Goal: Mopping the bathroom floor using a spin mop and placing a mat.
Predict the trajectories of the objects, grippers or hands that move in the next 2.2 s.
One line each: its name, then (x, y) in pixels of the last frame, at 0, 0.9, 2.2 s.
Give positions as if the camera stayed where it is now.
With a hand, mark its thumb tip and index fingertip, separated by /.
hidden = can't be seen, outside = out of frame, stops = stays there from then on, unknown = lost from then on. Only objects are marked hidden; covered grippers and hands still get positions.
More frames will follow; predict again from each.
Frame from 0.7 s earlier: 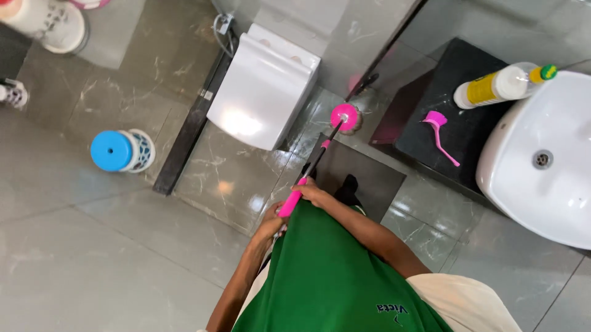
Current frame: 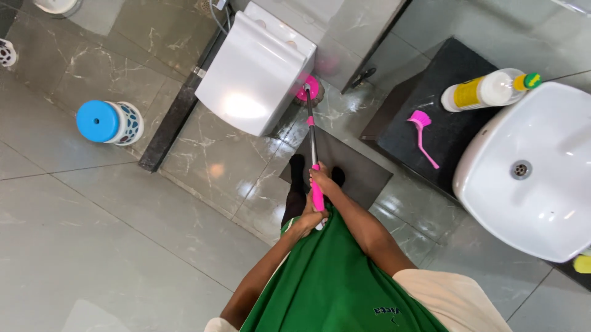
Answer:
pink spin mop: (312, 140) (332, 160) (298, 134)
left hand: (326, 215)/(314, 186) (322, 217)/(317, 195) (342, 143)/(334, 147)
right hand: (309, 170)/(316, 161) (316, 174)/(321, 174) (313, 132)/(314, 138)

